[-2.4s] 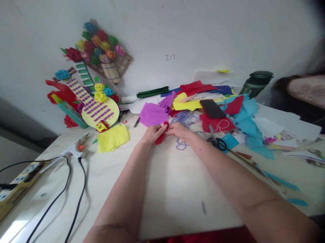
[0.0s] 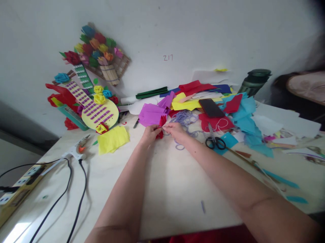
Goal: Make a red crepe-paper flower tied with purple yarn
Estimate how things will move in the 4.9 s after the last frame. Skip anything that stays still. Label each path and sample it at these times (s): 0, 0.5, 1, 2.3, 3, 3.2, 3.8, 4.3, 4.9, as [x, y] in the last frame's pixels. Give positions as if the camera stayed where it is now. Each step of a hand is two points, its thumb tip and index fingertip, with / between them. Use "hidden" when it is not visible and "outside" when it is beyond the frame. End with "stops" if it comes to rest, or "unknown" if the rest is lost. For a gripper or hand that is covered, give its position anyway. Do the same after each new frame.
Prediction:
folded red crepe paper: [161, 127] [162, 127] [164, 127] [167, 130] [172, 136] [171, 137] [163, 127] [164, 121] [163, 122]
left hand: [163, 129]/[162, 132] [163, 128]/[162, 130] [165, 130]/[164, 131] [166, 132]/[165, 131] [168, 139]/[170, 140] [166, 140]/[169, 141] [161, 130]/[162, 131] [161, 125]/[163, 125] [160, 126]/[160, 127]
right hand: [162, 127]/[164, 130] [164, 127]/[165, 127] [167, 129]/[167, 126] [168, 130]/[170, 127] [168, 131]/[167, 127] [168, 133]/[165, 129] [166, 125]/[163, 125] [165, 124]/[167, 124] [164, 125]/[163, 124]

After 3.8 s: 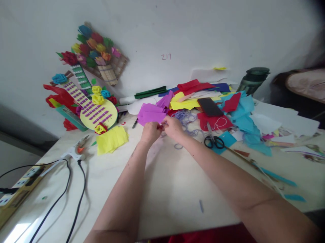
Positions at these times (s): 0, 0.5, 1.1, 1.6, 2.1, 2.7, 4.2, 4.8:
folded red crepe paper: [161, 127] [162, 120] [162, 122] [160, 124] [163, 125] [168, 133] [166, 135] [165, 133]
left hand: [159, 130]/[161, 131] [160, 125]/[161, 125] [159, 126]/[159, 126] [160, 125]/[158, 126] [162, 129]/[161, 128] [167, 137]/[166, 135] [161, 129]/[162, 127] [159, 123]/[158, 121]
right hand: [164, 125]/[162, 125] [163, 124]/[166, 123] [162, 125]/[162, 124] [162, 125]/[162, 125] [167, 127]/[165, 124] [167, 130]/[167, 130] [163, 132]/[166, 132] [161, 130]/[165, 130]

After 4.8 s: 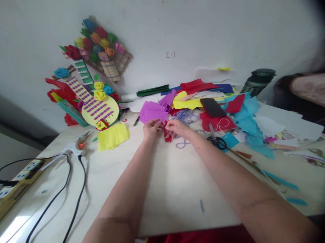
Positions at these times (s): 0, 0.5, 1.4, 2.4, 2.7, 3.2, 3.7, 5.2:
folded red crepe paper: [167, 132] [163, 130] [162, 136] stops
left hand: [161, 122]/[160, 120] [159, 121]/[157, 119] [163, 122]/[162, 119] [159, 134]/[158, 136] [161, 132]/[160, 136] [160, 133]/[159, 136] [159, 130]/[160, 132] [160, 133]/[157, 135]

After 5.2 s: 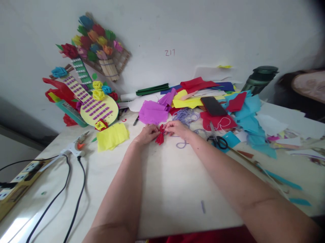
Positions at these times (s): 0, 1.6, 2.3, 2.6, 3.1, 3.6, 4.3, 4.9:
folded red crepe paper: [161, 134] [163, 129] [166, 128] [166, 128] [162, 126] [156, 122] [160, 124] [165, 124]
left hand: [160, 133]/[157, 135] [160, 130]/[160, 130] [162, 132]/[162, 133] [163, 125]/[160, 130] [158, 120]/[157, 126] [149, 119]/[150, 125] [153, 119]/[154, 124] [150, 116]/[150, 120]
right hand: [166, 130]/[166, 131] [162, 127]/[171, 129] [166, 128]/[168, 129] [166, 128]/[168, 129] [162, 127]/[165, 129] [162, 127]/[161, 128] [162, 127]/[161, 126] [163, 123]/[169, 126]

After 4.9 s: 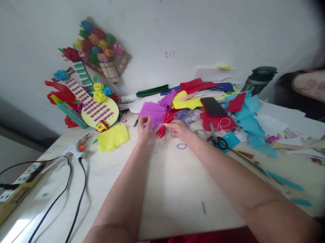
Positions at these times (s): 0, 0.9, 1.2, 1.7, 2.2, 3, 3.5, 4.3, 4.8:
folded red crepe paper: [165, 125] [167, 126] [166, 128] [166, 126] [166, 126] [163, 124] [162, 127] [157, 127] [156, 128]
short piece of purple yarn: [158, 126] [163, 126] [164, 126] [164, 125] [166, 127] [163, 125] [160, 127] [158, 127] [157, 129]
left hand: [150, 117]/[150, 121] [164, 126]/[161, 133] [164, 125]/[161, 132] [160, 123]/[161, 127] [167, 130]/[165, 129] [164, 126]/[162, 126] [160, 122]/[160, 127] [153, 119]/[153, 126] [150, 120]/[152, 126]
right hand: [163, 124]/[169, 126] [168, 126]/[172, 126] [167, 128]/[172, 128] [169, 125]/[174, 126] [167, 126]/[173, 128] [164, 125]/[167, 128] [164, 127]/[168, 129] [158, 127]/[162, 132] [157, 129]/[158, 131]

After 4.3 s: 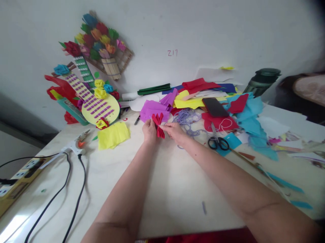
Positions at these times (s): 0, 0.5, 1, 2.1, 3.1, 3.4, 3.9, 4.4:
folded red crepe paper: [158, 126] [158, 127] [157, 124] [168, 133] [172, 135] [173, 135] [172, 135] [171, 131]
short piece of purple yarn: [159, 126] [158, 128] [158, 130] [165, 127] [170, 127] [172, 128] [171, 128] [168, 124]
left hand: [154, 118]/[154, 125] [151, 119]/[153, 124] [152, 117]/[152, 126] [162, 125]/[161, 130] [172, 127]/[168, 133] [172, 127]/[166, 133] [170, 126]/[168, 133] [167, 121]/[165, 127]
right hand: [159, 126]/[163, 131] [159, 128]/[159, 130] [159, 131]/[159, 137] [163, 124]/[163, 127] [169, 125]/[169, 126] [172, 126]/[165, 122] [171, 126]/[166, 126] [170, 128]/[167, 123]

